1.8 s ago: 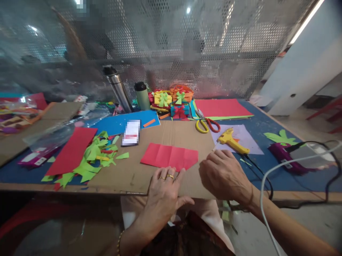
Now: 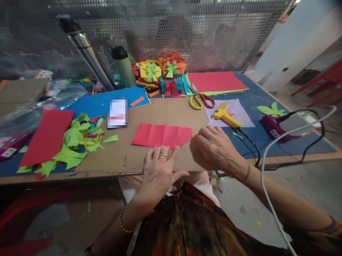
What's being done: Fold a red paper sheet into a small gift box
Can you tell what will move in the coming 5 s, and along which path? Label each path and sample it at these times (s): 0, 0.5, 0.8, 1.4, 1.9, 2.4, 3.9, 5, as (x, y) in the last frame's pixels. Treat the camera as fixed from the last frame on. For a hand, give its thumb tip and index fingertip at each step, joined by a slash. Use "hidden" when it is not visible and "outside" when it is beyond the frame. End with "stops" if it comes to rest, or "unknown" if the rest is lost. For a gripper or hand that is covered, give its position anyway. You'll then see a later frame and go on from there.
creased red paper sheet: (162, 136) (164, 136) (164, 135) (164, 136) (164, 136) (167, 143) stops
left hand: (188, 171)/(177, 147) (188, 172)/(174, 147) (188, 172)/(178, 147) (191, 173)/(177, 148) (191, 173)/(177, 148) (204, 171)/(188, 148) (198, 171)/(187, 146) (198, 169)/(189, 146)
right hand: (193, 144)/(193, 145) (186, 155)/(180, 151) (185, 156)/(180, 151) (182, 150)/(180, 148) (181, 149)/(179, 145) (193, 154)/(190, 155) (191, 136)/(196, 138) (193, 136)/(191, 142)

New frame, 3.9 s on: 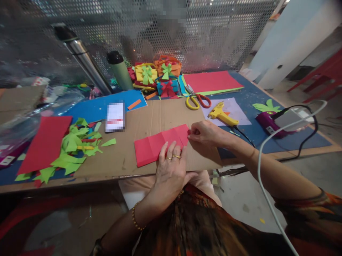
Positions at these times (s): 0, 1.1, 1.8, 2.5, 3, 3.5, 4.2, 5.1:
left hand: (197, 172)/(185, 146) (196, 169)/(187, 146) (181, 148)/(186, 147) (182, 151)/(185, 150) (182, 150)/(187, 147) (167, 148)/(178, 141) (174, 156)/(182, 153) (161, 166)/(169, 160)
right hand: (189, 136)/(194, 139) (190, 137)/(189, 143) (191, 137)/(188, 142) (192, 138)/(189, 143) (192, 138)/(191, 144) (191, 143)/(191, 146) (191, 149)/(190, 149) (181, 164)/(181, 166)

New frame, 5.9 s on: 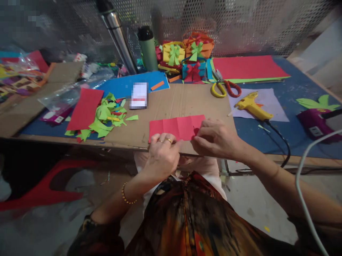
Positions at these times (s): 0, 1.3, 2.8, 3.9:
creased red paper sheet: (177, 128) (178, 129) (181, 125) (182, 124)
left hand: (177, 146)/(182, 143) (173, 137)/(175, 136) (171, 154)/(177, 145) (173, 151)/(175, 145)
right hand: (194, 139)/(199, 144) (191, 138)/(192, 136) (182, 152)/(180, 149) (189, 146)/(186, 151)

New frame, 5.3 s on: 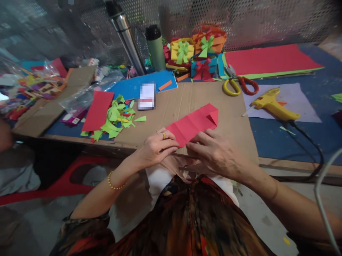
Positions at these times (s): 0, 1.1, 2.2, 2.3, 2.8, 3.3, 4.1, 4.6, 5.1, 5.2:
left hand: (177, 147)/(180, 148) (180, 132)/(178, 136) (177, 132)/(178, 133) (177, 132)/(177, 132) (180, 135)/(177, 137) (184, 139)/(179, 137) (190, 158)/(181, 137) (191, 159)/(180, 137) (189, 160)/(183, 142) (190, 163)/(184, 142)
right hand: (190, 154)/(192, 154) (193, 154)/(186, 146) (193, 153)/(189, 149) (193, 153)/(189, 149) (192, 154)/(189, 148) (192, 154)/(189, 149) stops

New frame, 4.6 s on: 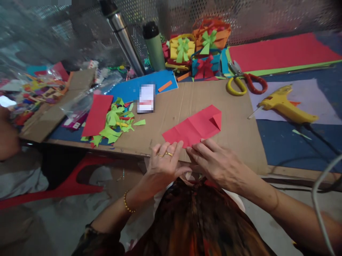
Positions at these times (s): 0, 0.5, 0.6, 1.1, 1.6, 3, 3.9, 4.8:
left hand: (193, 165)/(181, 142) (190, 166)/(184, 146) (192, 169)/(185, 146) (186, 164)/(179, 146) (187, 164)/(181, 145) (184, 160)/(182, 144) (182, 165)/(179, 146) (182, 145)/(172, 148)
right hand: (193, 162)/(192, 157) (194, 161)/(191, 157) (194, 161)/(192, 156) (194, 162)/(190, 156) (193, 162)/(189, 154) (185, 140)/(186, 139) (178, 130)/(180, 131) (179, 137)/(181, 136)

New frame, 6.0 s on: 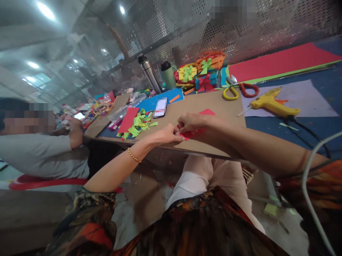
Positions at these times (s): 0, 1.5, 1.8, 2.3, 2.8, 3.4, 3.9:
left hand: (185, 140)/(175, 140) (186, 140)/(176, 139) (187, 138)/(175, 140) (177, 139)/(169, 139) (181, 136)/(172, 138) (186, 146)/(182, 130) (192, 153)/(181, 129)

